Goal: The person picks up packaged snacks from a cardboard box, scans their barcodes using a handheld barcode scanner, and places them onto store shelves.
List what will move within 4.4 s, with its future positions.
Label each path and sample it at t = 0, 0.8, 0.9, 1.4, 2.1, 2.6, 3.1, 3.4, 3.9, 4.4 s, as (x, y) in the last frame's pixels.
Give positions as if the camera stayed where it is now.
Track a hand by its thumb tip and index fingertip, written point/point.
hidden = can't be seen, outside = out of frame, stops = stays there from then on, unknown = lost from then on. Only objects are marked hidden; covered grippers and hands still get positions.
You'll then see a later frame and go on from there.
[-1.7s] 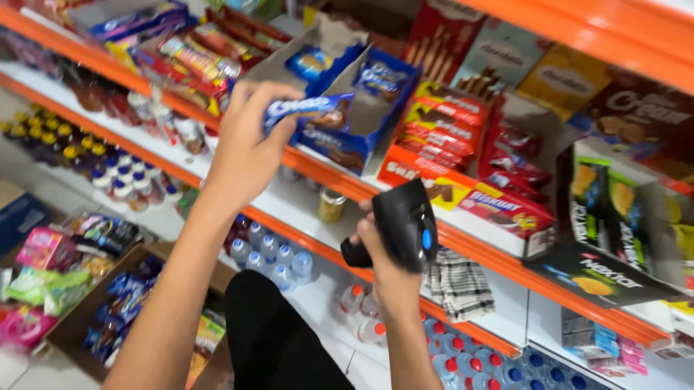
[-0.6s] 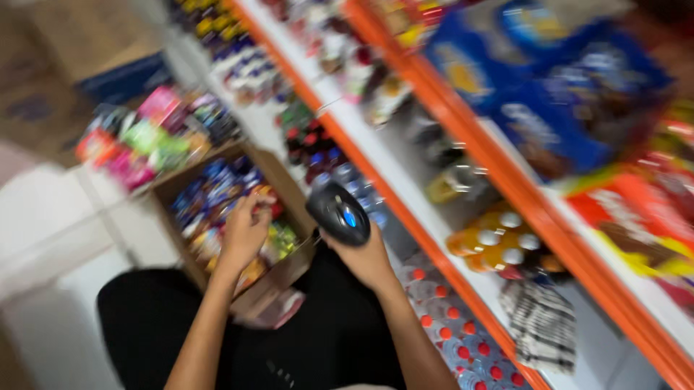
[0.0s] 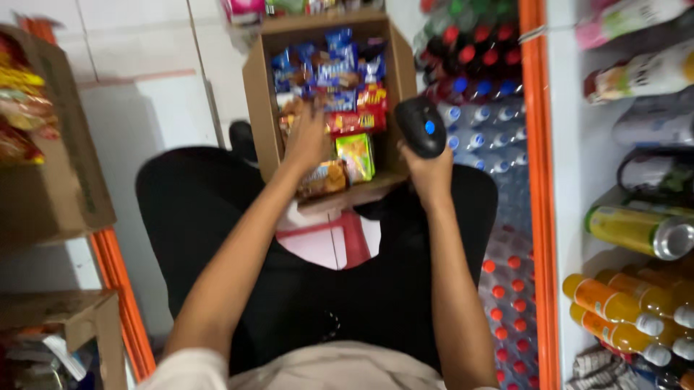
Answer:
black handheld barcode scanner: (421, 127) (367, 155) (361, 162) (392, 277) (484, 324) (621, 305) (669, 368) outside outside outside
blue Oreo soft cake packet: hidden (337, 126) (331, 132) (348, 168) (421, 191) (550, 245) outside outside outside outside
left hand: (324, 139)/(323, 110) (336, 126)/(340, 113) (324, 137)/(331, 124) (342, 174)/(357, 145) (426, 220)/(428, 176) (562, 272)/(561, 229) outside outside unknown
right hand: (400, 144)/(406, 138) (374, 172)/(376, 154) (369, 183)/(370, 165) (404, 291)/(410, 274) (474, 351)/(506, 318) (573, 290)/(593, 275) (615, 374)/(614, 354) (645, 385)/(651, 360) outside outside

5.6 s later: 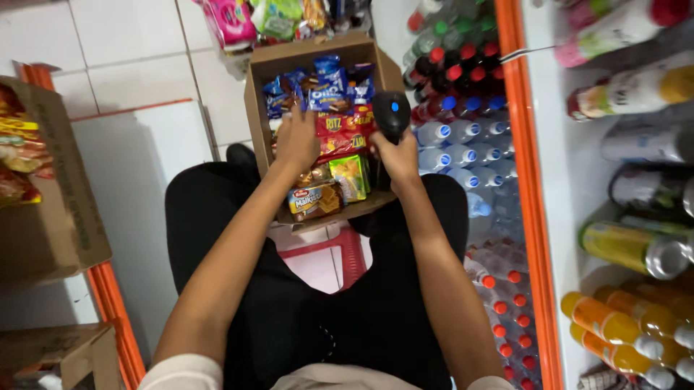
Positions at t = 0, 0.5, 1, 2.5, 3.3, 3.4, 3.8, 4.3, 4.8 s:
black handheld barcode scanner: (391, 114) (384, 108) (376, 149) (413, 214) (466, 282) (514, 281) outside outside outside
blue Oreo soft cake packet: (329, 93) (328, 87) (327, 154) (351, 260) (384, 272) (415, 299) outside outside outside
left hand: (310, 139)/(309, 117) (326, 110)/(331, 93) (333, 169)/(333, 138) (357, 268)/(354, 225) (379, 284)/(388, 223) (409, 307)/(422, 248) outside outside outside
right hand: (371, 131)/(377, 121) (369, 131)/(380, 124) (374, 169)/(379, 145) (382, 238)/(391, 226) (434, 303)/(445, 288) (471, 302)/(482, 286) outside outside outside

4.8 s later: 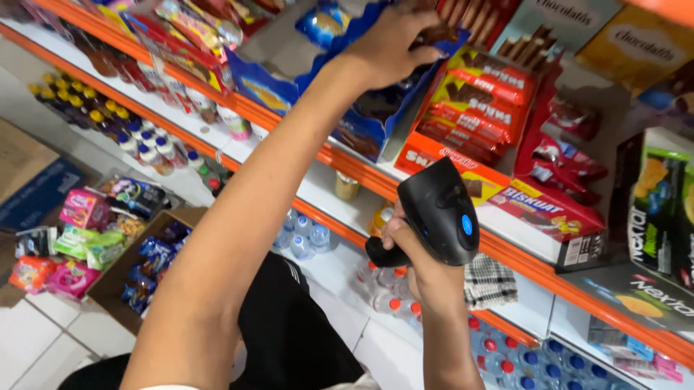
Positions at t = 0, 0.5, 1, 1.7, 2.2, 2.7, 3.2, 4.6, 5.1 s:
black handheld barcode scanner: (438, 213) (417, 220) (210, 252) (214, 247) (207, 258) (189, 330) (134, 338) (334, 264) (429, 230)
blue Oreo soft cake packet: hidden hidden hidden (172, 293) (178, 306) (150, 371) (147, 366) (207, 262) (441, 4)
left hand: (434, 55)/(436, 30) (408, 66)/(438, 24) (190, 321)/(192, 315) (188, 299)/(176, 292) (158, 303)/(171, 295) (154, 359)/(145, 337) (161, 367)/(152, 344) (228, 286)/(190, 230) (422, 27)/outside
right hand: (394, 227)/(406, 206) (372, 238)/(378, 225) (211, 278)/(211, 270) (215, 263)/(217, 257) (212, 274)/(210, 267) (201, 345)/(190, 328) (138, 365)/(129, 347) (300, 283)/(305, 272) (390, 235)/(394, 226)

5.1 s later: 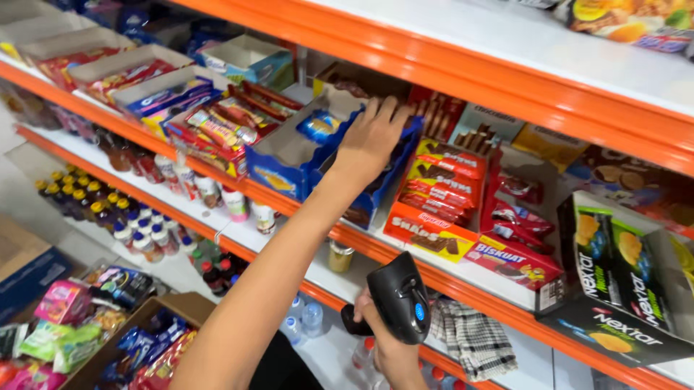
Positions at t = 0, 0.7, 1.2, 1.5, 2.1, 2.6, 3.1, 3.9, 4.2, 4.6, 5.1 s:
black handheld barcode scanner: (398, 299) (286, 302) (186, 318) (184, 321) (186, 341) outside outside (412, 275) (416, 257) (411, 244) (404, 248)
blue Oreo soft cake packet: hidden hidden hidden (166, 358) outside outside outside (401, 133) (403, 131) (397, 135) (397, 135)
left hand: (386, 135)/(403, 110) (220, 291)/(225, 268) outside/(152, 386) (167, 361)/(159, 351) outside/(166, 374) outside outside (390, 151)/(385, 122) (375, 156)/(387, 131) (373, 166)/(384, 154) (375, 178)/(381, 165)
right hand: (363, 304)/(367, 296) (263, 327)/(264, 321) (182, 339)/(183, 337) (180, 341)/(183, 336) (182, 361)/(184, 351) outside outside (376, 290)/(383, 268) (384, 271)/(389, 253) (380, 259)/(386, 244) (373, 263)/(378, 246)

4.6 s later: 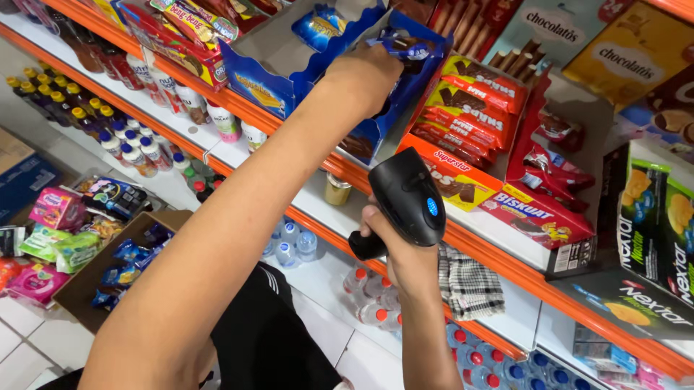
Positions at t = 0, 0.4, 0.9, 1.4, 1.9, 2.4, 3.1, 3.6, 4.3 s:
black handheld barcode scanner: (407, 198) (398, 203) (208, 253) (177, 290) (177, 334) (159, 294) (129, 352) (151, 316) (179, 370)
blue Oreo soft cake packet: hidden hidden hidden (137, 275) (161, 270) (119, 286) outside outside outside
left hand: (370, 92)/(386, 76) (372, 107)/(381, 91) (116, 252)/(121, 243) (156, 322)/(156, 317) (187, 275)/(182, 267) (155, 293)/(135, 285) (132, 373)/(117, 337) outside/(105, 360) (132, 389)/(96, 365)
right hand: (368, 214)/(377, 196) (359, 220)/(368, 199) (196, 290)/(198, 271) (182, 310)/(185, 294) (192, 341)/(181, 318) (167, 317)/(165, 298) (145, 367)/(126, 345) (132, 364)/(134, 342) outside/(172, 361)

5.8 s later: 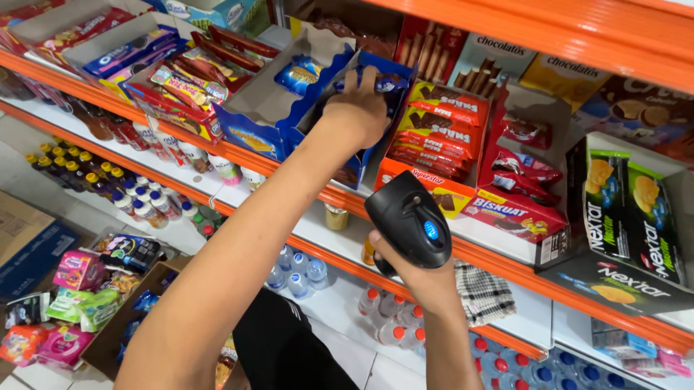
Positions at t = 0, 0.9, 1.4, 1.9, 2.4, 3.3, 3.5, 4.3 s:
black handheld barcode scanner: (408, 221) (390, 224) (287, 270) (200, 303) (216, 290) (210, 296) (196, 310) (212, 317)
long blue snack packet: hidden hidden hidden hidden (199, 303) (170, 369) (183, 356) (180, 355)
left hand: (377, 127)/(373, 107) (386, 94)/(398, 86) (202, 229)/(209, 212) (181, 348)/(177, 336) (199, 309)/(197, 303) (162, 364)/(156, 361) (157, 354)/(160, 351) (185, 348)/(182, 337)
right hand: (373, 239)/(386, 223) (360, 246)/(374, 224) (265, 301)/(273, 289) (202, 325)/(200, 315) (214, 311)/(216, 307) (207, 315)/(208, 311) (195, 329)/(194, 324) (207, 337)/(207, 326)

